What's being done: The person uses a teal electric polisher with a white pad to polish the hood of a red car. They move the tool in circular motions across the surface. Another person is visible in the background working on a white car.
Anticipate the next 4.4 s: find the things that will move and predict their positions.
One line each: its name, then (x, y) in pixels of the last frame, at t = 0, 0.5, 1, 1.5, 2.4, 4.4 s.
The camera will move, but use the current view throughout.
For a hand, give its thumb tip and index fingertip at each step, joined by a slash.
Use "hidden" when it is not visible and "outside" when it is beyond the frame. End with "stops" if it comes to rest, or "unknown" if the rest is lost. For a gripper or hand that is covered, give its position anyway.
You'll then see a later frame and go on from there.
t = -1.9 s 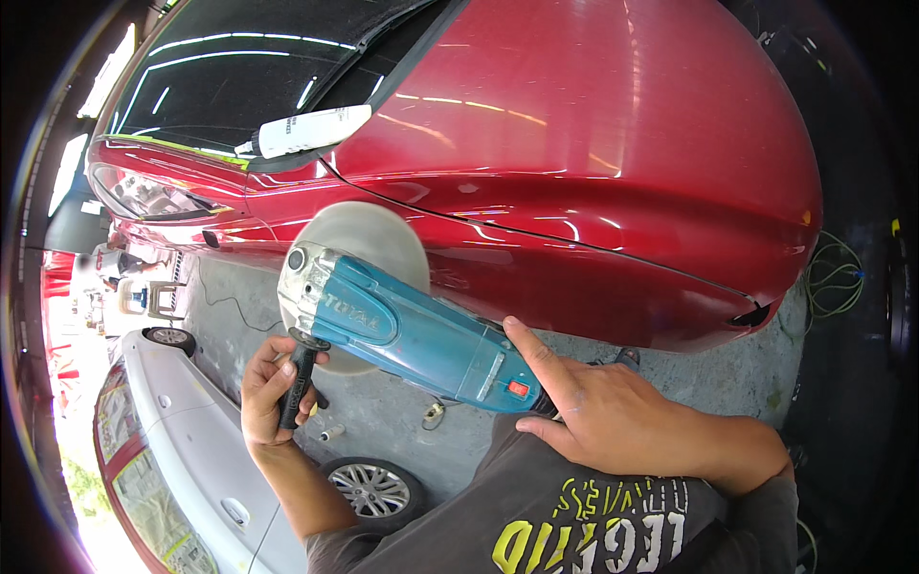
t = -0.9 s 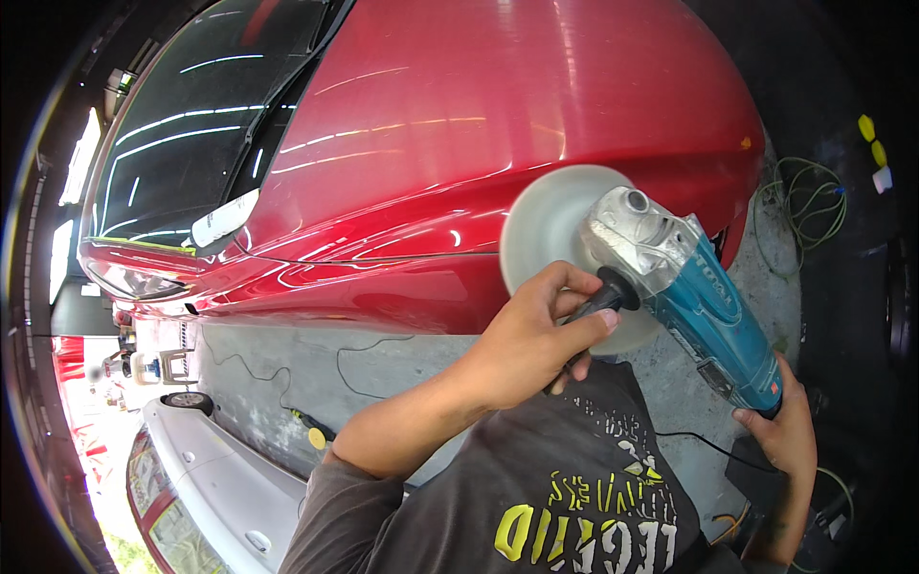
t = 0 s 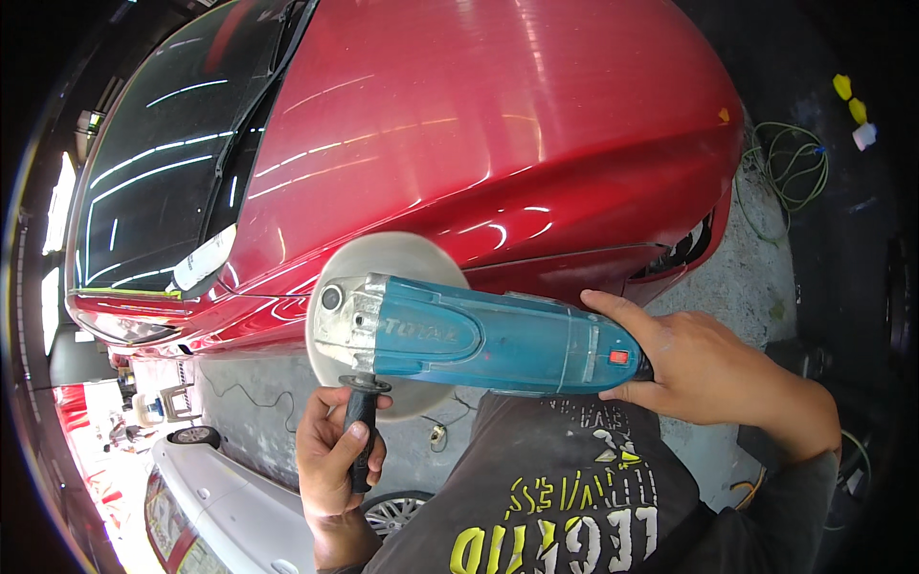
teal electric polisher with white pad: (434, 333) (630, 255) (458, 303) (445, 324) (724, 227) (583, 281)
left hand: (361, 422)/(353, 393) (565, 348)/(551, 317) (380, 410)/(373, 380) (383, 427)/(370, 400) (729, 282)/(708, 264) (538, 367)/(514, 346)
right hand: (622, 396)/(607, 295) (767, 346)/(754, 265) (664, 346)/(625, 255) (640, 361)/(604, 261) (787, 309)/(780, 260) (716, 303)/(683, 265)

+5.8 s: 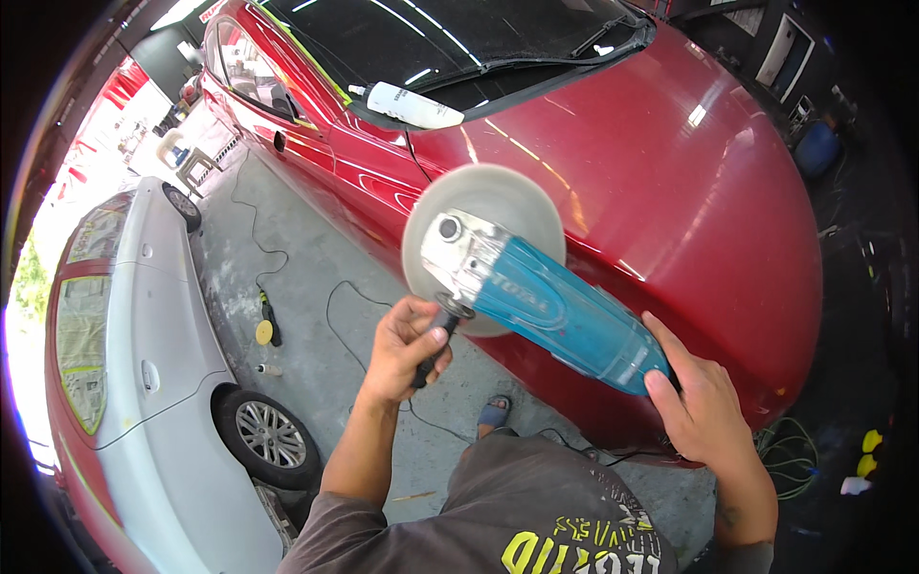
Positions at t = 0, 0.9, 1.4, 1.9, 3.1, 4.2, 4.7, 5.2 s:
teal electric polisher with white pad: (514, 287) (466, 278) (635, 385) (558, 355) (591, 361) (521, 310) (694, 423) (682, 438)
left hand: (442, 328)/(434, 308) (399, 323)/(395, 306) (568, 429)/(568, 398) (454, 358)/(456, 339) (497, 373)/(493, 333) (388, 302)/(400, 250) (657, 476)/(671, 392) (651, 479)/(644, 394)
right hand: (656, 375)/(656, 319) (600, 363)/(606, 307) (697, 497)/(711, 447) (610, 483)/(639, 418) (668, 476)/(662, 435) (590, 498)/(628, 401) (727, 531)/(723, 504) (712, 529)/(706, 496)

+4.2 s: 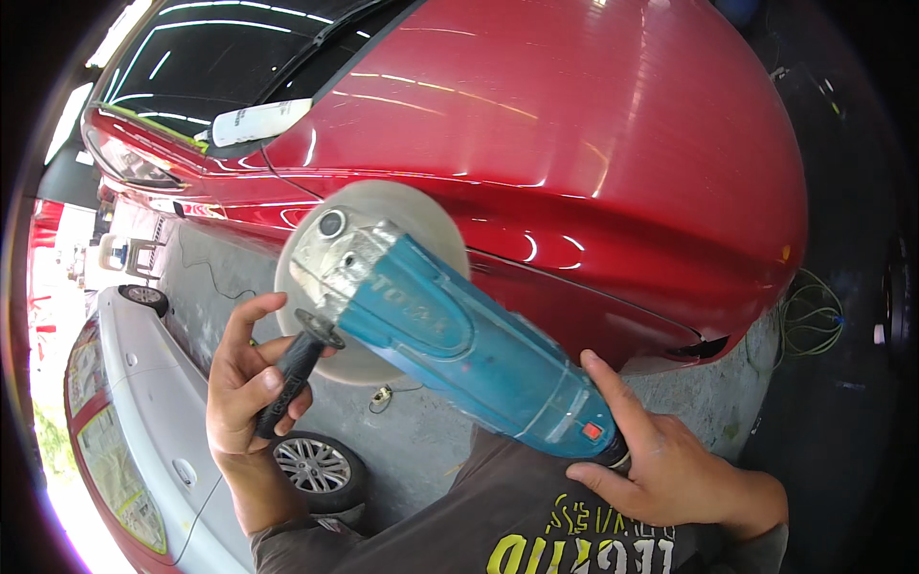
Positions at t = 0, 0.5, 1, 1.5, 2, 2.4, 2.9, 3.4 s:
teal electric polisher with white pad: (416, 309) (696, 343) (686, 365) (754, 356) (696, 363) (659, 367) (717, 380) (536, 366)
left hand: (271, 369)/(278, 293) (660, 435)/(653, 326) (654, 440)/(620, 337) (772, 404)/(769, 337) (674, 418)/(639, 340) (615, 423)/(590, 368) (705, 417)/(690, 394) (452, 405)/(443, 394)
right hand: (584, 482)/(601, 355) (765, 453)/(756, 412) (749, 448)/(736, 405) (747, 457)/(762, 426) (718, 459)/(737, 403) (699, 449)/(717, 391) (716, 457)/(729, 427) (619, 443)/(633, 387)

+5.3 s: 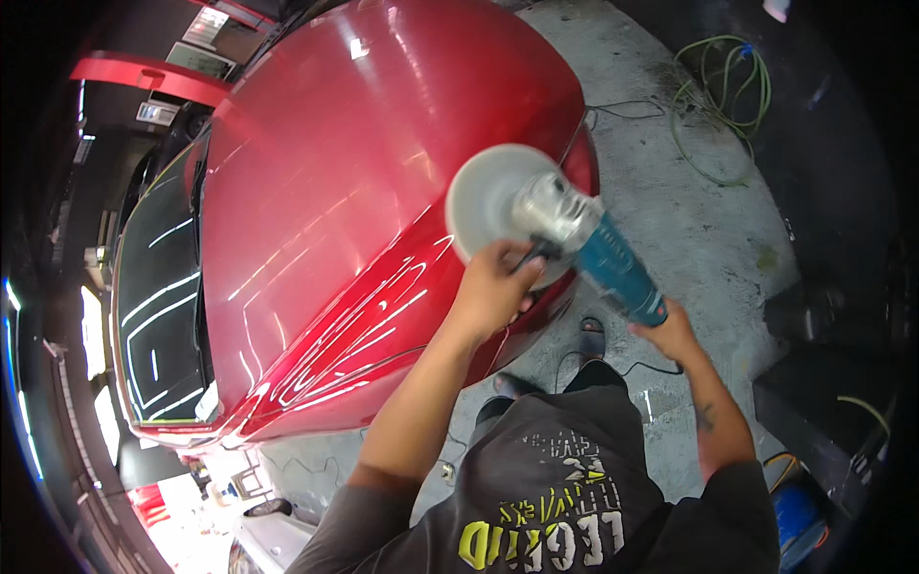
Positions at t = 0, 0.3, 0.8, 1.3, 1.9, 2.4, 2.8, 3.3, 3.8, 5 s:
teal electric polisher with white pad: (577, 237) (597, 216) (414, 365) (550, 269) (429, 343) (372, 403) (508, 334) (464, 365) (430, 383) (526, 292)
left hand: (530, 280)/(520, 268) (562, 237)/(548, 229) (384, 420)/(375, 413) (512, 329)/(500, 320) (404, 410)/(397, 401) (344, 459)/(360, 442) (479, 398)/(472, 387) (446, 415)/(443, 410) (408, 436)/(414, 431) (497, 362)/(488, 344)
right hand: (625, 338)/(637, 309) (648, 309)/(654, 287) (551, 389)/(530, 332) (658, 330)/(649, 284) (574, 348)/(555, 309) (480, 437)/(476, 365) (606, 379)/(602, 323) (578, 392)/(570, 337) (549, 394)/(535, 342) (634, 356)/(630, 321)

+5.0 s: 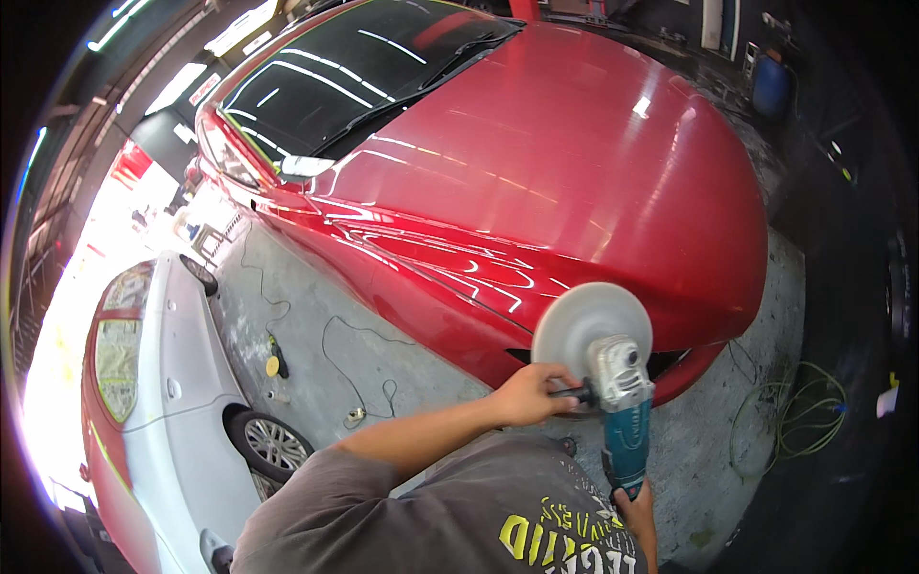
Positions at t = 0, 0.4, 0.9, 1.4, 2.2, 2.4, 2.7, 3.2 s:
teal electric polisher with white pad: (617, 385) (516, 361) (369, 316) (335, 287) (338, 342) (332, 390) (328, 430) (287, 414)
left hand: (575, 404)/(575, 387) (459, 386)/(462, 372) (332, 335)/(335, 329) (306, 312)/(306, 302) (310, 377)/(312, 366) (323, 417)/(327, 408) (320, 455)/(326, 442) (276, 440)/(282, 432)
right hand: (616, 488)/(627, 467) (572, 455)/(591, 424) (410, 385)/(433, 346) (360, 356)/(395, 313) (389, 402)/(407, 373) (391, 440)/(398, 403) (451, 452)/(480, 437) (587, 507)/(574, 499)

